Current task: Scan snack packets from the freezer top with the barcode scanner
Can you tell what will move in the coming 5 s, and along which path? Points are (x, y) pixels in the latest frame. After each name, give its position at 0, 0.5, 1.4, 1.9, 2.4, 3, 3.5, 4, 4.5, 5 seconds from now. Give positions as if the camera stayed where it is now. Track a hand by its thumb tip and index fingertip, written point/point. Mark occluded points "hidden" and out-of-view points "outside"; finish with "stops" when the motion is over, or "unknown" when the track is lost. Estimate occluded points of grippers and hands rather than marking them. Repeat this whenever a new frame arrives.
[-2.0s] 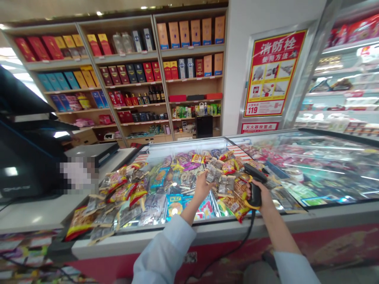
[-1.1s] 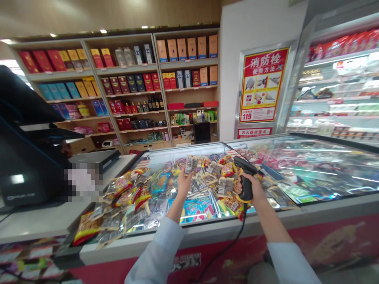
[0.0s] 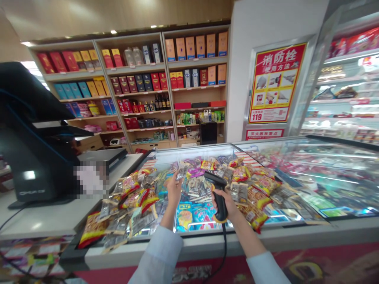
black and yellow barcode scanner: (219, 195) (220, 195) (180, 186) (175, 195) (176, 195) (215, 182) (271, 183) (272, 191) stops
clear packet of dark snacks: (180, 172) (180, 173) (127, 173) (128, 177) hidden hidden hidden hidden hidden hidden
clear packet of dark snacks: hidden hidden hidden hidden hidden hidden (218, 181) (218, 181) (211, 178) (215, 173)
left hand: (182, 178)/(179, 171) (182, 179)/(179, 172) (126, 168)/(126, 167) (128, 173)/(127, 174) unknown
right hand: (213, 190)/(214, 193) (215, 189)/(214, 193) (176, 184)/(177, 187) (170, 190)/(171, 195) (171, 191)/(172, 194) (210, 177)/(210, 179) (265, 178)/(264, 180) (267, 184)/(266, 189) stops

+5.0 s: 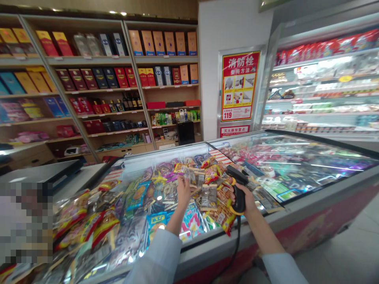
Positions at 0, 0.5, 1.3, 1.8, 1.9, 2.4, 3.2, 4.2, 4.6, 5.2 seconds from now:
black and yellow barcode scanner: (239, 189) (237, 196) (237, 196) (234, 193) (229, 194) (159, 218) (144, 229) (149, 220) (152, 216) (229, 191)
clear packet of dark snacks: (188, 176) (185, 174) (185, 176) (175, 173) (163, 175) (31, 227) (60, 225) (56, 229) (43, 231) (46, 230)
left hand: (187, 178)/(187, 178) (187, 177)/(181, 168) (187, 178)/(183, 167) (174, 181)/(166, 169) (163, 184)/(154, 171) (21, 234)/outside (43, 238)/(33, 231) (30, 241)/(29, 234) (23, 238)/(16, 229) (173, 192)/(169, 180)
right hand: (234, 183)/(233, 190) (232, 190)/(230, 193) (233, 191)/(231, 194) (229, 191)/(227, 191) (225, 191)/(223, 191) (153, 214)/(153, 214) (137, 223)/(139, 231) unknown

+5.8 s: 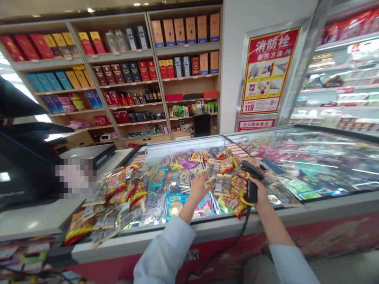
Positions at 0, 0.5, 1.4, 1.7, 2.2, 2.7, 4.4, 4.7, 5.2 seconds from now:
black and yellow barcode scanner: (252, 182) (252, 183) (242, 175) (220, 181) (210, 183) (209, 183) (167, 197) (166, 201) (167, 201)
clear packet of dark snacks: (212, 169) (209, 171) (187, 165) (176, 164) (176, 162) (182, 162) (96, 187) (93, 190) (92, 188)
left hand: (212, 186)/(207, 178) (212, 188)/(206, 177) (183, 174)/(186, 170) (174, 176)/(178, 173) (182, 173)/(183, 170) (182, 176)/(188, 176) (104, 193)/(102, 185) (107, 196)/(103, 187) (103, 198)/(101, 186)
right hand: (248, 177)/(247, 179) (248, 178)/(248, 181) (238, 170)/(238, 174) (216, 175)/(216, 177) (204, 178)/(206, 180) (204, 178)/(206, 182) (161, 192)/(163, 195) (159, 195)/(162, 198) (160, 197)/(163, 198)

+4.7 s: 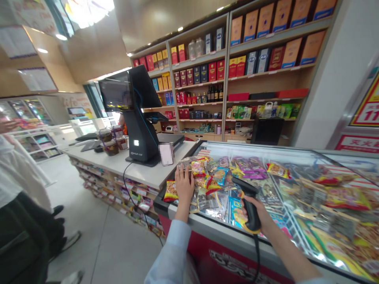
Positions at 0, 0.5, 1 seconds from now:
left hand: (191, 176)/(189, 167) (191, 176)/(190, 166) (204, 191)/(203, 179)

